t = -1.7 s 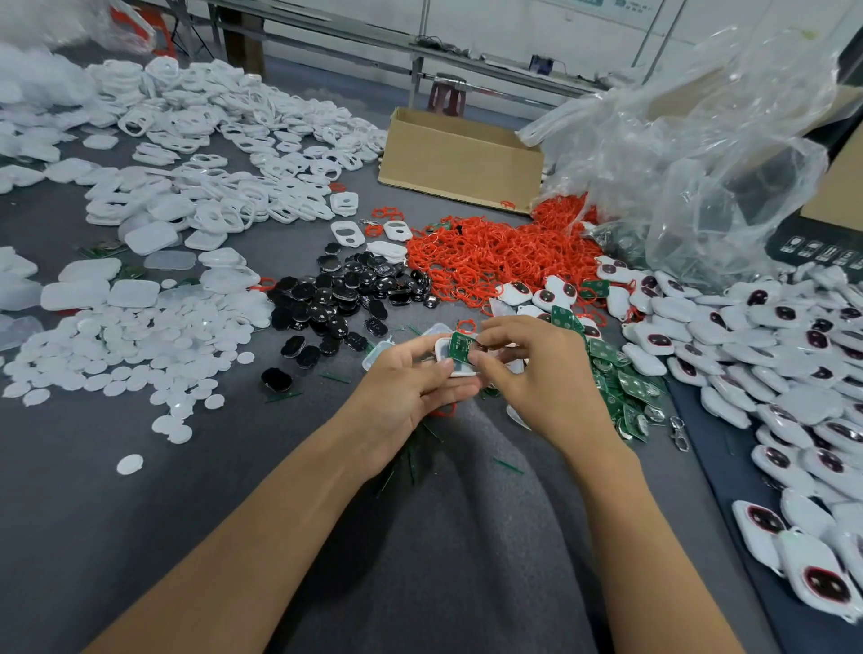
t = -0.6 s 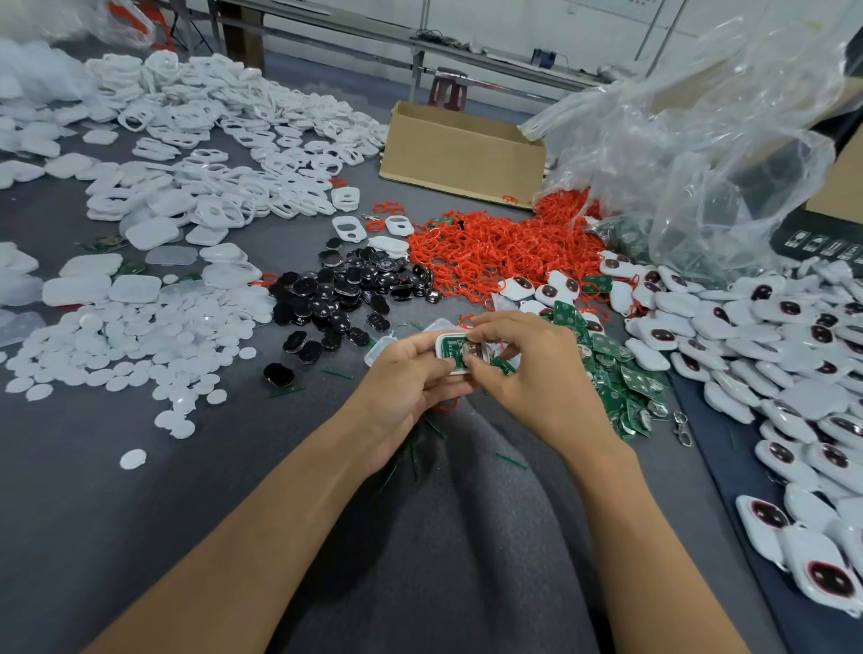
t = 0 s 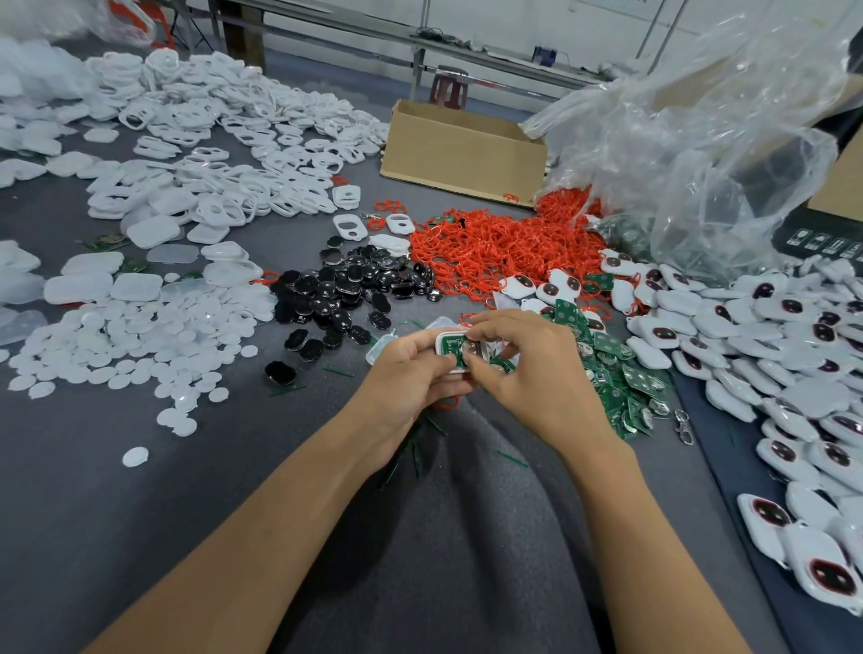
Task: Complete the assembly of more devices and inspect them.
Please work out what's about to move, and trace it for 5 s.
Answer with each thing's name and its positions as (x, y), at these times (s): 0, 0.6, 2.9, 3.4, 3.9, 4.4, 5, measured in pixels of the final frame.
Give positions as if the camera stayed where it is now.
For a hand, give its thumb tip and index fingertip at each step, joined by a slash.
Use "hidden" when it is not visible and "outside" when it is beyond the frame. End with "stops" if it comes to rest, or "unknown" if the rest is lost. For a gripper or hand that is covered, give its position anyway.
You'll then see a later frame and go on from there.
white back cover: hidden hidden (248, 233) (314, 191) (450, 292) (528, 320) (478, 340)
white front frame with oval opening: hidden hidden (237, 248) (271, 272) stops
right hand: (468, 357)/(468, 338) (464, 359)/(464, 342) (215, 217)/(237, 224) (297, 168)/(301, 172) (452, 276)/(417, 266) (543, 317)/(539, 301) (487, 346)/(492, 320)

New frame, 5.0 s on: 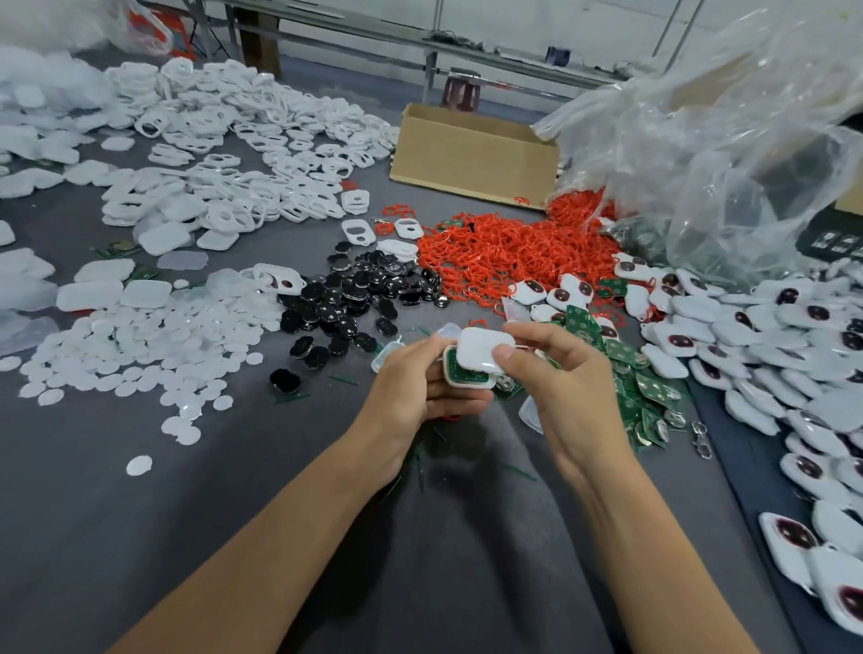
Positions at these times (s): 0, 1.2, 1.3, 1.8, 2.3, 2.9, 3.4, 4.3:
white back cover: (484, 349) (469, 362) (470, 362) (479, 363) (472, 351) (466, 353) (484, 361) (469, 355)
left hand: (440, 334)/(481, 351) (462, 358)/(484, 348) (465, 360)/(486, 346) (467, 352)/(497, 340) (460, 347)/(471, 350) (487, 354)/(492, 358) (492, 364)/(500, 364) (473, 376)/(485, 357)
right hand: (493, 355)/(499, 329) (482, 357)/(485, 335) (482, 355)/(477, 344) (487, 357)/(486, 357) (476, 359)/(479, 332) (483, 370)/(470, 346) (502, 354)/(496, 386) (483, 363)/(462, 343)

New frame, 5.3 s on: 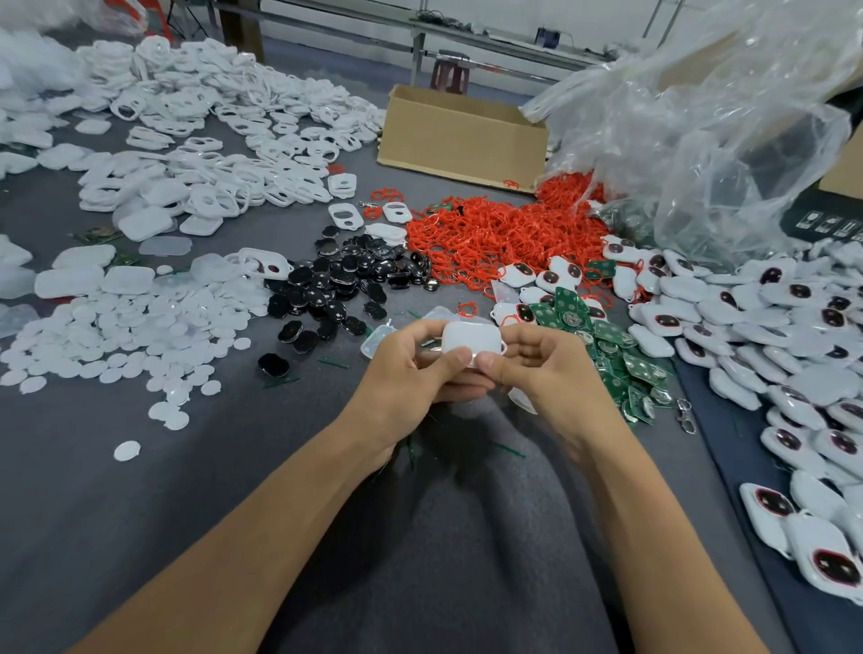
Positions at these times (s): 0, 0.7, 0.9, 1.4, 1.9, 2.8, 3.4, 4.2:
white device shell with black and red face: (469, 349) (476, 352) (473, 348) (473, 352) (466, 356) (467, 365) stops
green circuit board: hidden hidden hidden hidden hidden (467, 365) (462, 365) (492, 323)
white back cover: (473, 338) (476, 343) (473, 338) (473, 344) (469, 346) (530, 371) (527, 365) (559, 349)
left hand: (467, 351)/(473, 331) (479, 347)/(496, 347) (475, 359)/(485, 320) (472, 364)/(487, 324) (483, 366)/(497, 347) (468, 382)/(480, 349) (475, 394)/(481, 352) (480, 400)/(484, 349)
right hand: (473, 360)/(476, 345) (482, 316)/(477, 316) (481, 344)/(475, 319) (484, 352)/(484, 336) (480, 356)/(476, 344) (523, 348)/(510, 372) (480, 350)/(479, 353) (505, 331)/(506, 329)

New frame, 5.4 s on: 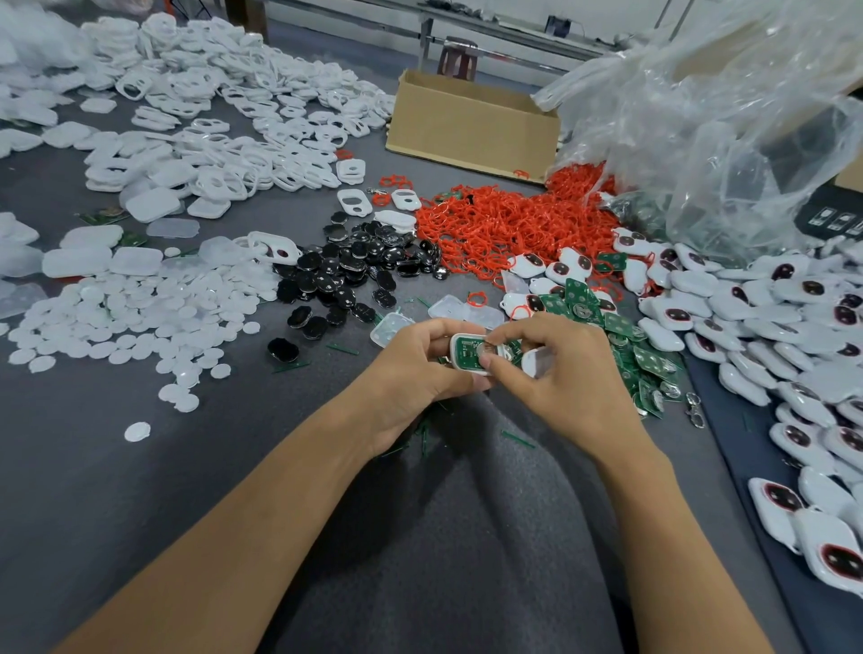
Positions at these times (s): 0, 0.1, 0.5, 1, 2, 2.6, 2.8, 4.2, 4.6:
white device shell with black and red face: (472, 353) (471, 352) (471, 350) (470, 350) (474, 361) (476, 359) (483, 359) (466, 330) (482, 345)
white back cover: (535, 361) (536, 362) (552, 344) (558, 342) (480, 357) (477, 352) (483, 353) hidden hidden
left hand: (484, 389)/(485, 340) (485, 384)/(485, 340) (469, 354)/(481, 337) (469, 361)/(479, 338) (477, 352)/(501, 345) (476, 354)/(474, 340) (480, 354)/(478, 351) (454, 325)/(460, 297) (465, 330)/(474, 295)
right hand: (485, 357)/(488, 343) (483, 356)/(488, 343) (508, 327)/(521, 360) (569, 292)/(525, 326) (467, 375)/(460, 310) (493, 341)/(489, 362) (498, 335)/(491, 359) (469, 340)/(470, 325) (474, 356)/(476, 337)

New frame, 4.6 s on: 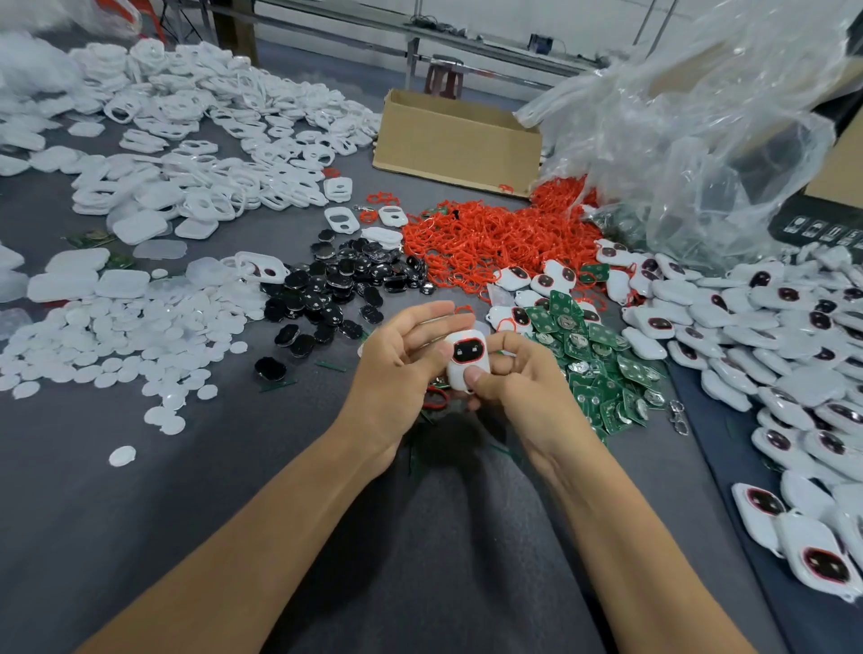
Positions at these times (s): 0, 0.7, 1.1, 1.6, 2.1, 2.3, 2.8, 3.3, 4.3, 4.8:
white device shell with black and red face: (468, 359) (596, 302) (543, 341) (626, 330) (653, 320) stops
white front frame with oval opening: (341, 220) (341, 220) (341, 220) (341, 220) (341, 220) (341, 220) (341, 220) hidden hidden (399, 329)
red oval ring: (463, 312) (463, 312) (463, 312) (463, 312) (463, 312) (463, 312) (463, 312) (463, 312) (462, 287) (446, 327)
left hand: (451, 345)/(458, 310) (432, 319)/(447, 307) (432, 318)/(453, 315) (427, 313)/(448, 313) (427, 313)/(447, 313) (425, 314)/(444, 314) (371, 289)/(391, 276) (342, 232)/(345, 230) (422, 315)/(429, 300) (439, 327)/(437, 308)
right hand: (460, 370)/(461, 351) (583, 308)/(588, 304) (543, 351)/(536, 340) (625, 337)/(619, 332) (686, 334)/(680, 307) (599, 310)/(581, 286) (465, 334)/(443, 315) (455, 327)/(436, 316) (460, 297)/(464, 284) (443, 338)/(435, 305)

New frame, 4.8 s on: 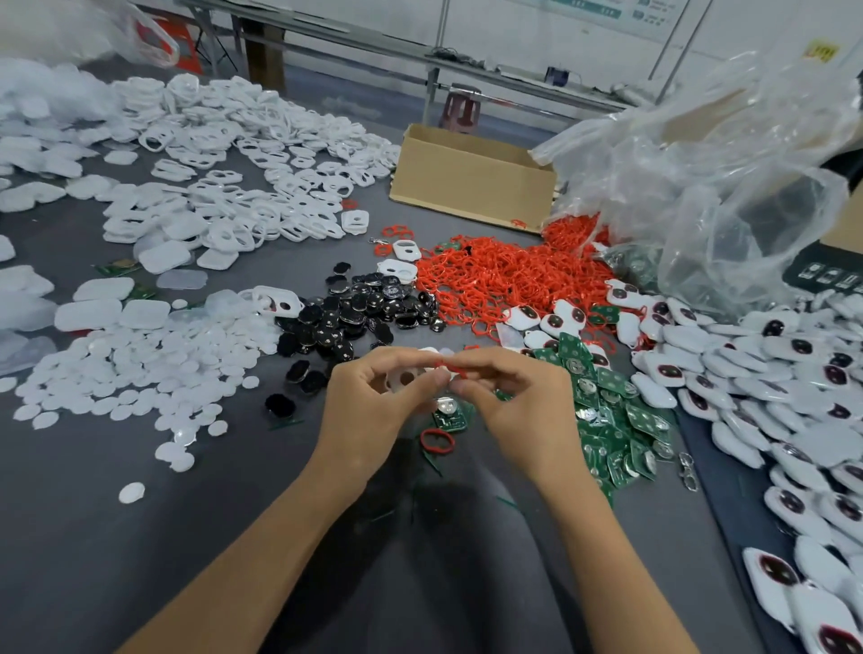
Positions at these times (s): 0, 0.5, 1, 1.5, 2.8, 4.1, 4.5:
white front frame with oval opening: (409, 376) (423, 388) (426, 383) (435, 385) (433, 387) (432, 391) (426, 394)
red oval ring: (454, 373) (465, 376) (459, 371) (470, 362) (449, 366) stops
left hand: (448, 375)/(447, 357) (453, 382)/(454, 376) (447, 371)/(450, 366) (455, 375)/(456, 370) (438, 362)/(445, 366) (435, 368)/(460, 366) (428, 366)/(456, 367)
right hand: (452, 385)/(445, 355) (454, 386)/(452, 351) (450, 383)/(458, 358) (469, 374)/(489, 354) (453, 371)/(447, 351) (442, 379)/(442, 365) (432, 383)/(431, 368)

